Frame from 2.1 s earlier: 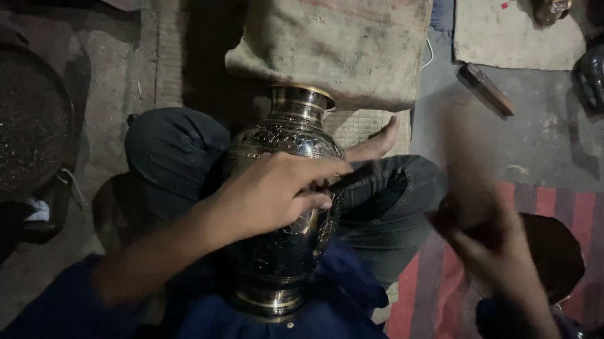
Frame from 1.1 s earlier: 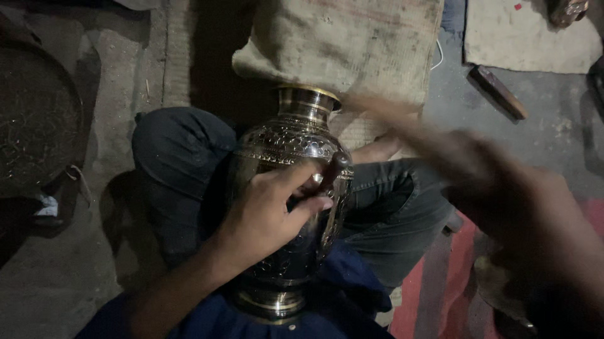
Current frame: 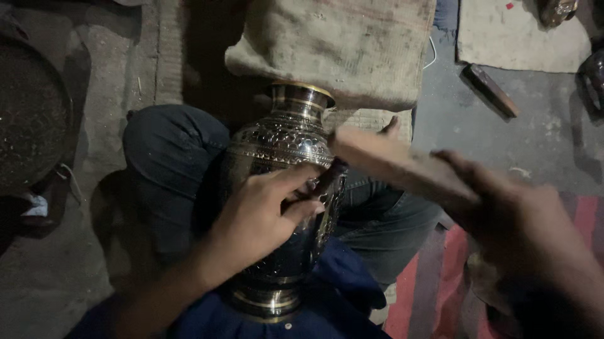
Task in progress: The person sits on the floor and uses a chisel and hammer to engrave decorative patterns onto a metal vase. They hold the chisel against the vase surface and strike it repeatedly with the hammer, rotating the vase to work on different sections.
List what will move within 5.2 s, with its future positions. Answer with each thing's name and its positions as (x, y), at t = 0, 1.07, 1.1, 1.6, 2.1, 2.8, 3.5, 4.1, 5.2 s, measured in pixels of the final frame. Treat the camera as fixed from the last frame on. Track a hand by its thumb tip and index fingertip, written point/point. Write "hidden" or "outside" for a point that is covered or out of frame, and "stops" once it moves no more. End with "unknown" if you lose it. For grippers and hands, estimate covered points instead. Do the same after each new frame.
dark metal chisel: (327, 179) (353, 196) (352, 193) (350, 198) (306, 199) (349, 201) (342, 203) (315, 200) (358, 231)
flat wooden mallet stick: (408, 169) (423, 201) (441, 199) (413, 209) (395, 186) (419, 207) (405, 207) (393, 188) (423, 262)
left hand: (325, 206)/(328, 170) (334, 216)/(348, 183) (334, 217)/(351, 185) (327, 221)/(345, 186) (313, 221)/(307, 194) (334, 220)/(350, 185) (325, 227)/(340, 193) (318, 225)/(314, 195) (329, 245)/(359, 226)
right hand: (452, 202)/(457, 178) (443, 249)/(461, 196) (437, 255)/(456, 201) (458, 226)/(436, 220) (439, 210)/(438, 158) (434, 259)/(446, 212) (452, 227)/(438, 221) (463, 233)/(448, 181) (391, 290)/(417, 262)

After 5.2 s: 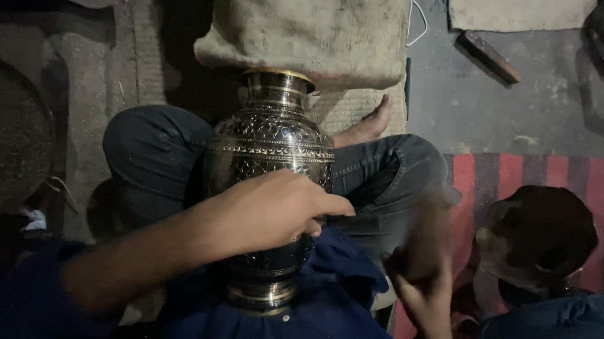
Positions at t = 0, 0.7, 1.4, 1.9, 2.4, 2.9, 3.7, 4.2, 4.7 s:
dark metal chisel: (351, 215) (317, 199) (332, 196) (350, 215) (353, 242) (322, 207) (357, 228) (354, 268) (352, 264)
flat wooden mallet stick: (427, 240) (431, 179) (491, 161) (433, 238) (416, 278) (406, 212) (436, 260) (392, 301) (394, 288)
left hand: (322, 232)/(353, 210) (309, 223)/(309, 191) (323, 221)/(331, 182) (330, 232)/(356, 204) (322, 246)/(362, 231) (314, 231)/(322, 196) (325, 241)/(350, 221) (310, 259)/(350, 260) (310, 260)/(350, 257)
right hand: (395, 270)/(420, 240) (445, 220)/(451, 166) (443, 222)/(468, 168) (419, 276)/(436, 233) (378, 296)/(416, 265) (437, 250)/(448, 199) (395, 286)/(424, 255) (383, 292)/(409, 276) (378, 284)/(411, 272)

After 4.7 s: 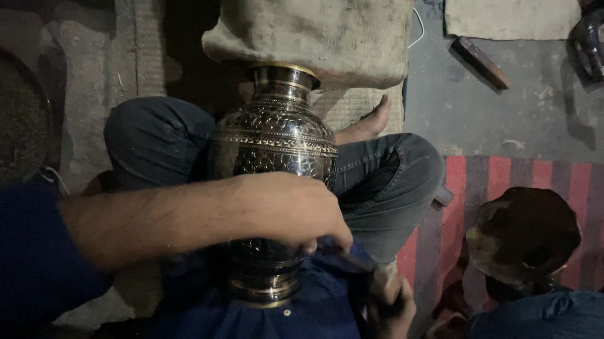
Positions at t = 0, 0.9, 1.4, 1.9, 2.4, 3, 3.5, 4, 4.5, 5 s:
dark metal chisel: (349, 258) (336, 211) (287, 212) (268, 223) (303, 198) (353, 231) (352, 224) (324, 197) (282, 212) (267, 208)
flat wooden mallet stick: (387, 285) (481, 200) (390, 192) (355, 172) (403, 176) (453, 252) (427, 239) (493, 157) (381, 179) (354, 141)
left hand: (309, 254)/(348, 251) (315, 232)/(333, 202) (300, 230)/(290, 205) (293, 223)/(269, 210) (311, 220)/(306, 191) (319, 241)/(356, 223) (317, 236)/(346, 214) (310, 223)/(318, 190) (299, 224)/(288, 201) (291, 217)/(278, 206)
right hand: (371, 281)/(404, 269) (444, 231)/(451, 202) (460, 234)/(441, 156) (440, 214)/(413, 139) (455, 232)/(447, 144) (393, 256)/(428, 231) (448, 251)/(450, 222) (459, 222)/(458, 158) (461, 224)/(437, 135) (410, 191)/(400, 102)

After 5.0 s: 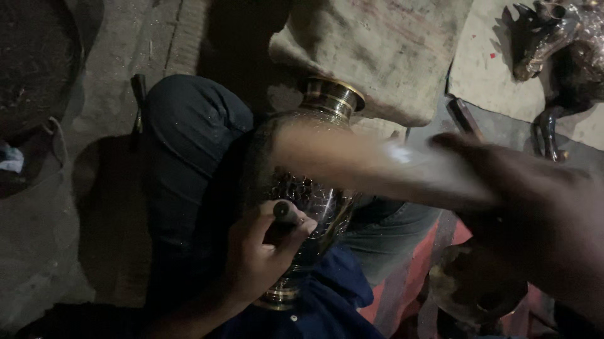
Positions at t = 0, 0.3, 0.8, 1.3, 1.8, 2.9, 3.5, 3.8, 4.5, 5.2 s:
dark metal chisel: (288, 214) (304, 209) (346, 220) (362, 245) (357, 216) (339, 199) (364, 240) (362, 239) (321, 186) (347, 195)
flat wooden mallet stick: (387, 169) (401, 186) (407, 235) (426, 283) (421, 250) (473, 174) (408, 261) (453, 296) (422, 195) (497, 198)
left hand: (310, 227)/(299, 214) (321, 227)/(316, 198) (338, 248)/(365, 216) (334, 253)/(370, 242) (328, 236)/(351, 210) (330, 222)/(342, 189) (333, 245)/(369, 233) (331, 242)/(366, 230) (321, 214)/(326, 184) (339, 220)/(355, 189)
right hand: (434, 225)/(432, 145) (453, 230)/(451, 159) (450, 251)/(426, 238) (382, 289)/(421, 266) (459, 258)/(459, 235) (493, 212)/(467, 183) (390, 281)/(422, 259) (402, 292)/(426, 272) (453, 259)/(459, 186) (462, 254)/(475, 207)

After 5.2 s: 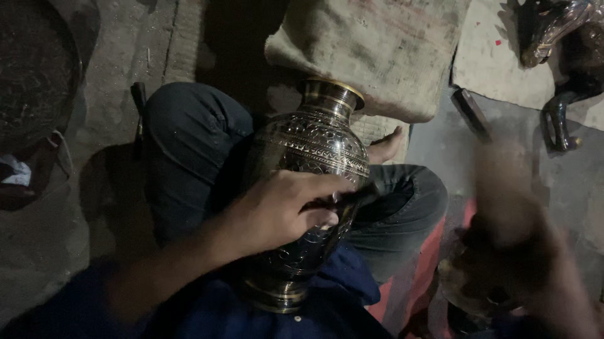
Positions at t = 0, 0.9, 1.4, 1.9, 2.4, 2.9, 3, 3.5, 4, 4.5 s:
dark metal chisel: (349, 197) (373, 240) (370, 237) (352, 202) (339, 184) (347, 184) (352, 188) (373, 231) (376, 243) (374, 247)
flat wooden mallet stick: (505, 193) (419, 282) (464, 305) (443, 223) (395, 186) (430, 185) (500, 180) (466, 285) (432, 290) (406, 282)
left hand: (341, 222)/(357, 190) (338, 247)/(378, 237) (335, 243)/(368, 230) (334, 225)/(354, 196) (335, 210)/(338, 173) (340, 213)/(350, 178) (343, 217)/(359, 182) (334, 231)/(374, 223) (338, 244)/(377, 238) (339, 245)/(376, 237)
right hand: (470, 251)/(482, 203) (390, 291)/(418, 267) (394, 292)/(431, 273) (433, 269)/(425, 253) (435, 220)/(438, 185) (478, 230)/(476, 192) (472, 239)/(471, 206) (401, 291)/(443, 264) (371, 290)/(403, 271) (422, 293)/(426, 267)

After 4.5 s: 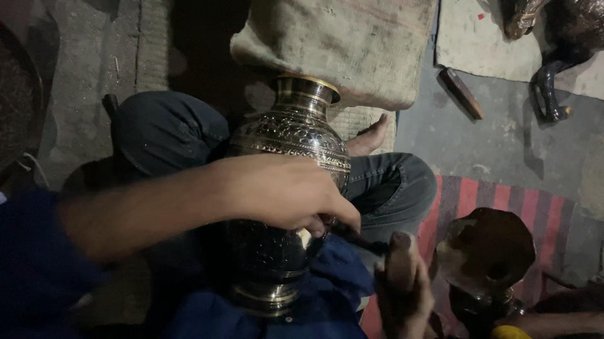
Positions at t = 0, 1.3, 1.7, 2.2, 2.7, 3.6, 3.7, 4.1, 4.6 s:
dark metal chisel: (359, 240) (290, 181) (280, 185) (305, 179) (326, 174) (358, 203) (337, 184) (332, 181) (290, 185)
flat wooden mallet stick: (401, 268) (392, 129) (366, 136) (446, 98) (460, 137) (432, 245) (415, 229) (481, 134) (389, 168)
left hand: (322, 241)/(360, 229) (307, 206)/(298, 185) (306, 203)/(291, 191) (313, 204)/(307, 172) (325, 202)/(326, 165) (331, 221)/(362, 194) (327, 213)/(347, 175) (325, 206)/(335, 163) (302, 204)/(290, 180)
right hand: (416, 279)/(420, 252) (449, 199)/(422, 123) (457, 170)/(429, 112) (448, 182)/(449, 139) (435, 204)/(451, 141) (393, 266)/(422, 239) (394, 259)/(415, 224) (453, 190)/(445, 173) (463, 172)/(449, 151)

